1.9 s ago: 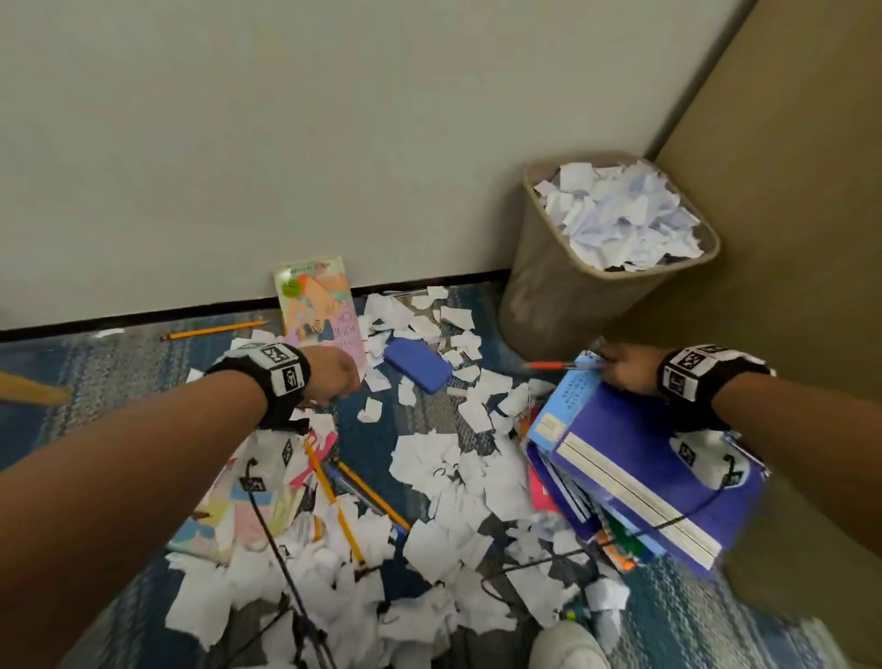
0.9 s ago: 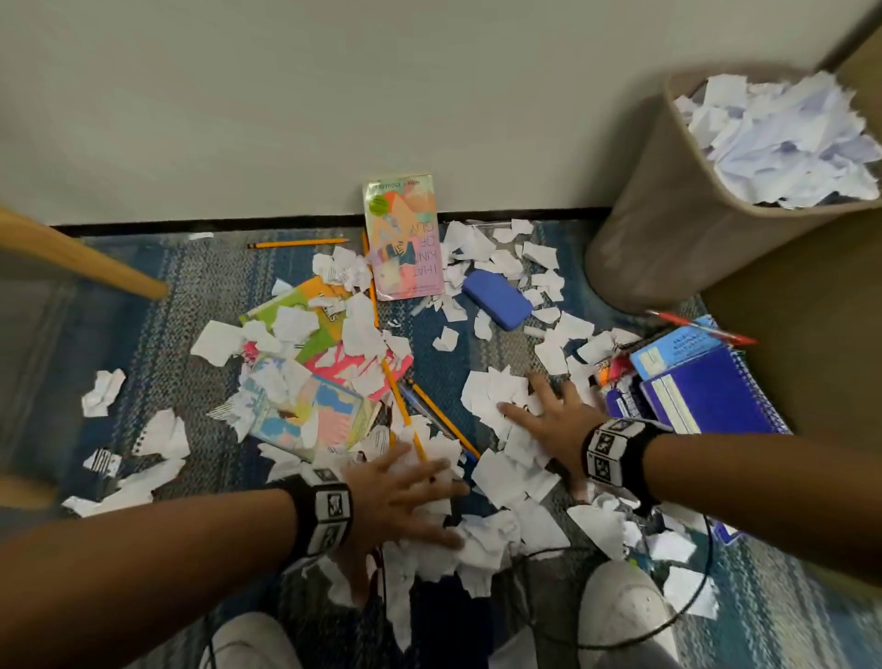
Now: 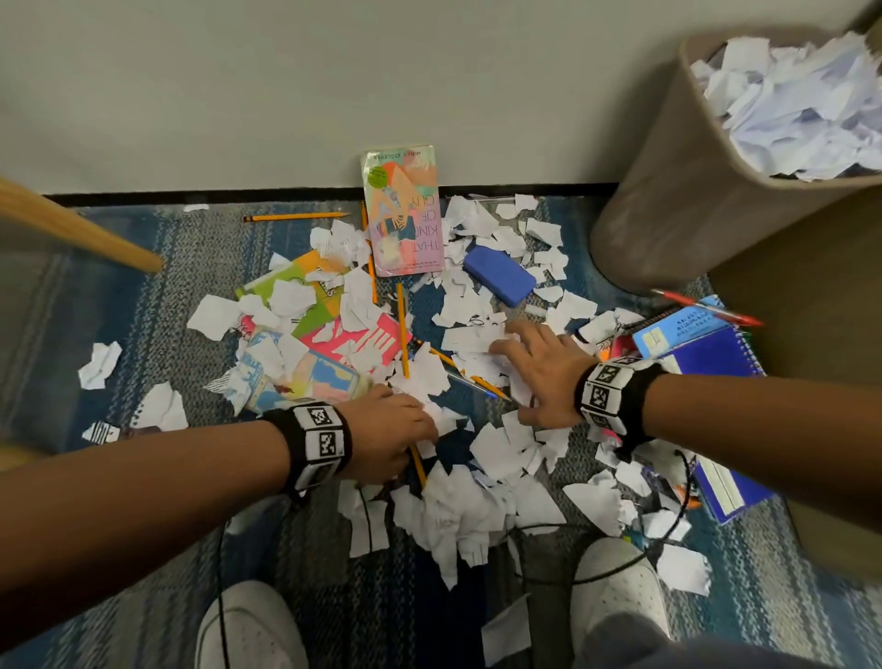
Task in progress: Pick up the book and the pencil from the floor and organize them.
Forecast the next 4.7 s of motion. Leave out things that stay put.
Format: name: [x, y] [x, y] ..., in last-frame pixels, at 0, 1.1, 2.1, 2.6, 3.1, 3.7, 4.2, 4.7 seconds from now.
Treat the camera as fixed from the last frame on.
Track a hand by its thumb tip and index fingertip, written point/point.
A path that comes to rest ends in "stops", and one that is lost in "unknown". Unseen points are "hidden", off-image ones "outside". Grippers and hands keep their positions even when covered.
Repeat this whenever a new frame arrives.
handful of white paper scraps: [502, 450] [541, 377] [492, 399] [508, 352] [494, 344] [466, 353] [534, 342] [490, 367]
bunch of torn white paper: [455, 510] [455, 510] [449, 462] [441, 426] [429, 422] [449, 432] [441, 398] [459, 418]
yellow pencil: [402, 331] [408, 325] [435, 356] [468, 329] [433, 316] stops
left hand: [408, 455]/[442, 436] [388, 381]/[409, 380] [425, 437]/[450, 428] [409, 401]/[439, 395] [408, 396]/[434, 379] [437, 473]/[465, 456] [404, 393]/[443, 375] [447, 440]/[462, 432]
right hand: [515, 417]/[496, 348] [551, 376]/[542, 370] [506, 453]/[493, 418] [520, 365]/[500, 334] [511, 366]/[484, 331] [485, 385]/[455, 356] [542, 353]/[532, 348] [514, 387]/[474, 362]

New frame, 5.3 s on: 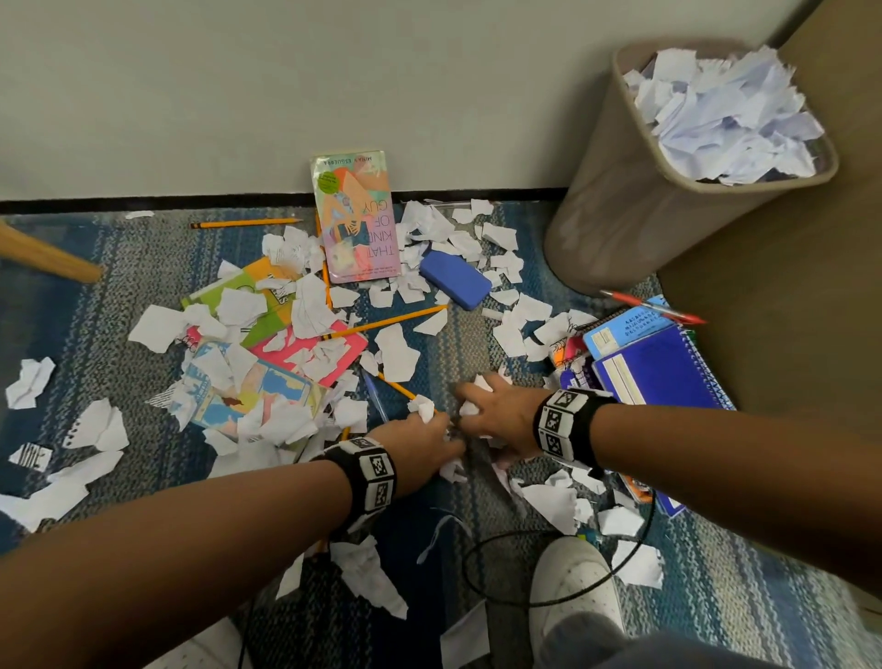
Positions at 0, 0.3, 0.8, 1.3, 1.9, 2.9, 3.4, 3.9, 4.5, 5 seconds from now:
handful of white paper scraps: [475, 403] [505, 425] [519, 456] [501, 462] [492, 445] [689, 155] [712, 147] [774, 115] [774, 115] hidden
bunch of torn white paper: [434, 428] [438, 430] [431, 409] [427, 407] [431, 351] [743, 78] [736, 86] [743, 88] [743, 88] hidden
left hand: [433, 452]/[452, 439] [412, 427]/[429, 416] [421, 407]/[429, 390] [418, 407]/[430, 383] [428, 361]/[426, 342] [703, 114]/[707, 99] [693, 154]/[689, 125] [763, 51]/outside outside [410, 124]/[407, 135]
right hand: [504, 462]/[465, 424] [519, 431]/[498, 426] [587, 520]/[510, 466] [543, 462]/[483, 445] [507, 445]/[492, 434] [654, 167]/[660, 160] [660, 176]/[666, 154] [799, 82]/[784, 56] outside [476, 129]/[479, 130]

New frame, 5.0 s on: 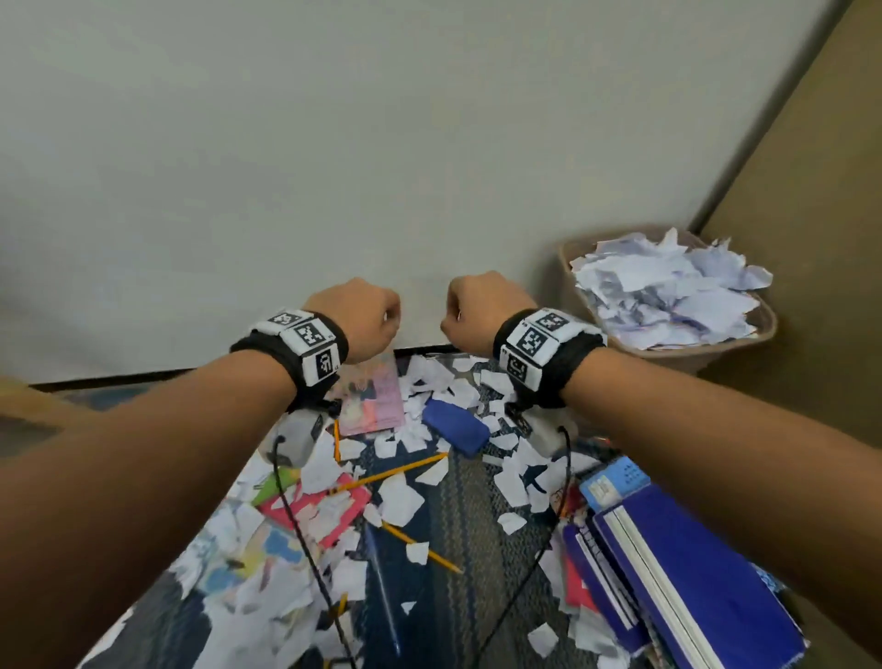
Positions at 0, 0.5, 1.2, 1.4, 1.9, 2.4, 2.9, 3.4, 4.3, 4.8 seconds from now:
small wad of paper scraps: hidden hidden [254, 459] [211, 432] [190, 484] [177, 455] [241, 470] [186, 457] [108, 487] [75, 543]
crumpled white paper scraps: hidden hidden [318, 429] [324, 412] [290, 413] [297, 429] [285, 466] [247, 439] hidden hidden
left hand: [395, 317]/[394, 323] [263, 455]/[263, 434] [252, 467]/[255, 458] [211, 433]/[228, 435] [197, 497]/[180, 478] [167, 465]/[173, 456] [251, 480]/[234, 472] [188, 450]/[193, 452] [112, 476]/[107, 504] [54, 557]/[50, 550]
right hand: [447, 317]/[452, 315] [411, 419]/[421, 415] [319, 450]/[313, 425] [325, 422]/[331, 414] [291, 403]/[297, 410] [291, 434]/[302, 430] [281, 473]/[293, 473] [229, 437]/[263, 447] [256, 455]/[257, 458] [252, 454]/[256, 460]

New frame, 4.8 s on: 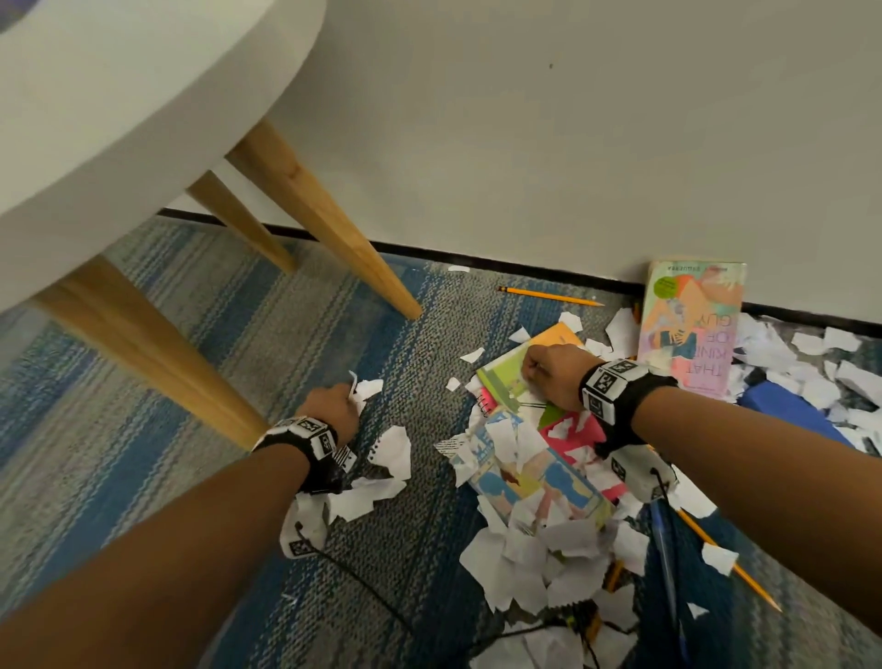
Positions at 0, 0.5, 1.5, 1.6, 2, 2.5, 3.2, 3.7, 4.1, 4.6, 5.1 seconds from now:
small wad of paper scraps: [362, 392] [379, 399] [374, 458] [373, 464] [371, 489] [409, 453] [418, 441] [397, 442] [386, 431] [383, 433] hidden
crumpled white paper scraps: hidden hidden hidden hidden hidden hidden [510, 459] [557, 423] [589, 437] [594, 482] [613, 524]
left hand: [351, 398]/[343, 389] [404, 408]/[363, 397] [321, 481]/[330, 465] [314, 489]/[335, 468] [372, 494]/[366, 483] [424, 469]/[398, 439] [436, 455]/[418, 426] [377, 453]/[399, 421] [408, 418]/[376, 425] [391, 432]/[378, 430] [356, 443]/[349, 429]
right hand: [531, 371]/[529, 376] [547, 386]/[543, 397] [552, 400]/[548, 409] [553, 401]/[549, 412] [557, 405]/[552, 416] [587, 400]/[578, 412] [502, 472]/[516, 434] [542, 418]/[547, 419] [566, 441]/[577, 467] [586, 497]/[588, 506] [610, 531]/[604, 553]

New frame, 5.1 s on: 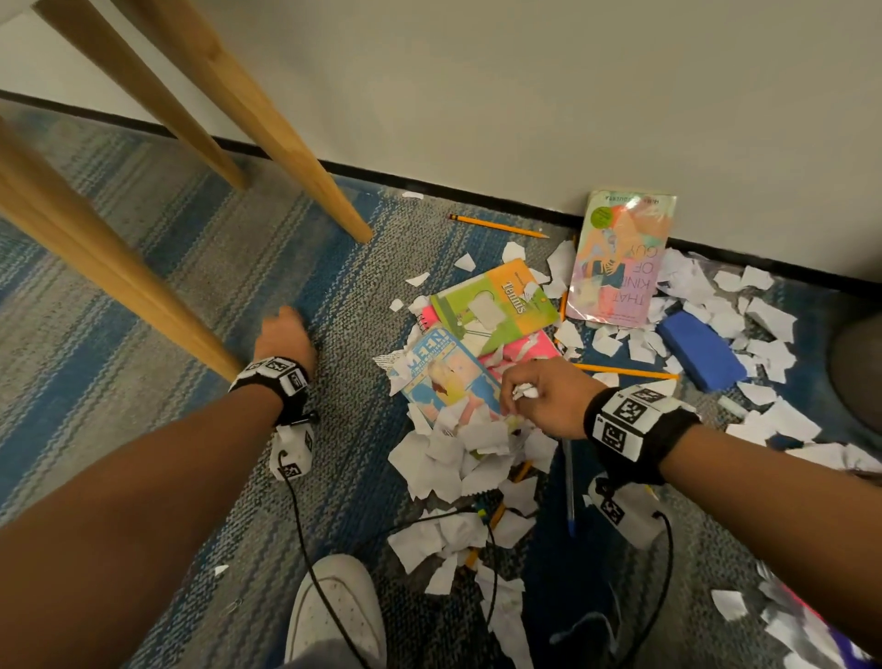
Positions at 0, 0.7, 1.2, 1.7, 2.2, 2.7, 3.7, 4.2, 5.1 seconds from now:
small wad of paper scraps: hidden hidden [423, 402] [423, 413] [410, 401] [434, 384] [387, 329] [379, 321] [363, 308]
crumpled white paper scraps: [524, 393] [531, 414] [536, 427] [510, 454] [541, 433] [522, 379] [443, 449] [454, 396] [472, 307]
light blue Queen book: [452, 383] [452, 383] [452, 383] [452, 383] [452, 383] [452, 383] [452, 383] [454, 379] [513, 409]
green and orange Tennis book: [493, 306] [493, 306] [493, 306] [493, 306] [493, 306] [493, 306] [493, 306] [493, 306] [535, 295]
pink spiral notebook: [524, 355] [524, 355] [524, 355] [524, 355] [524, 355] [524, 355] [524, 355] [524, 355] [573, 335]
left hand: [299, 337]/[293, 325] [455, 504]/[431, 425] [403, 411]/[429, 393] [437, 433]/[407, 415] [400, 416]/[409, 402] [455, 414]/[422, 369] [381, 327]/[372, 338] [383, 327]/[378, 324] [364, 310]/[370, 309]
right hand: [523, 402]/[511, 414] [508, 472]/[479, 436] [547, 440]/[522, 424] [477, 487]/[528, 429] [543, 439]/[546, 426] [537, 389]/[514, 381] [432, 468]/[435, 423] [444, 417]/[427, 386] [463, 308]/[459, 308]

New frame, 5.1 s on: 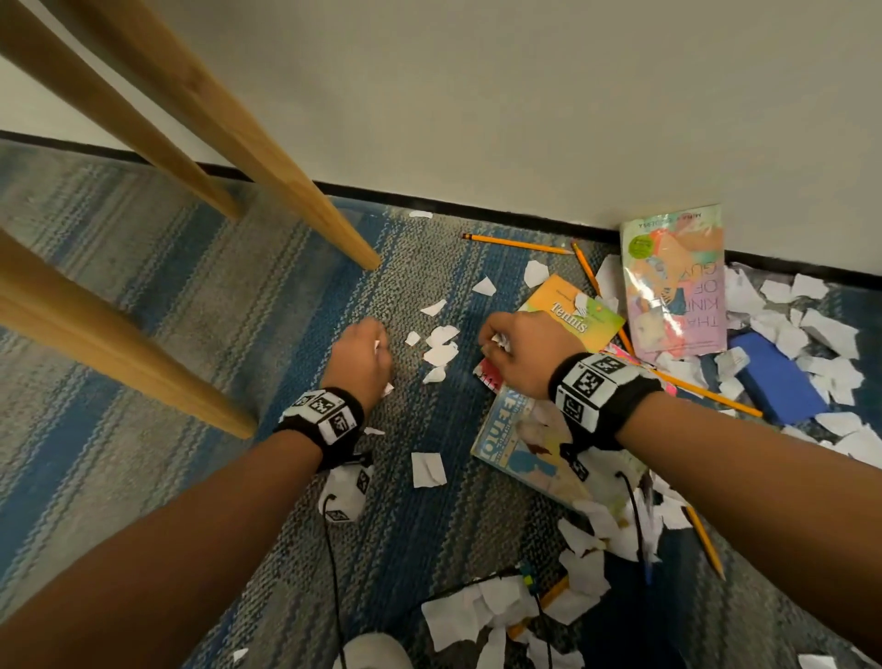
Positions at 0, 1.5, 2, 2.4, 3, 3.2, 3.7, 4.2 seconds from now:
small wad of paper scraps: [378, 346] [346, 426] [386, 350] [428, 291] [466, 259] [488, 238] [519, 267] [432, 291]
crumpled white paper scraps: [500, 342] [414, 335] [464, 270] [497, 270] [569, 246] [613, 256] [595, 333] [512, 298]
green and orange Tennis book: [565, 320] [543, 322] [543, 322] [543, 322] [543, 322] [543, 322] [555, 351] [526, 357]
pink spiral notebook: [613, 366] [606, 409] stops
left hand: [379, 349]/[385, 348] [377, 433]/[374, 414] [394, 346]/[393, 354] [448, 295]/[426, 291] [461, 264]/[468, 253] [492, 235]/[493, 244] [521, 265]/[517, 267] [447, 296]/[444, 284]
right hand: [490, 344]/[485, 343] [414, 328]/[412, 314] [465, 277]/[469, 271] [487, 272]/[512, 281] [563, 256]/[568, 257] [600, 263]/[602, 278] [596, 336]/[603, 334] [507, 302]/[524, 299]

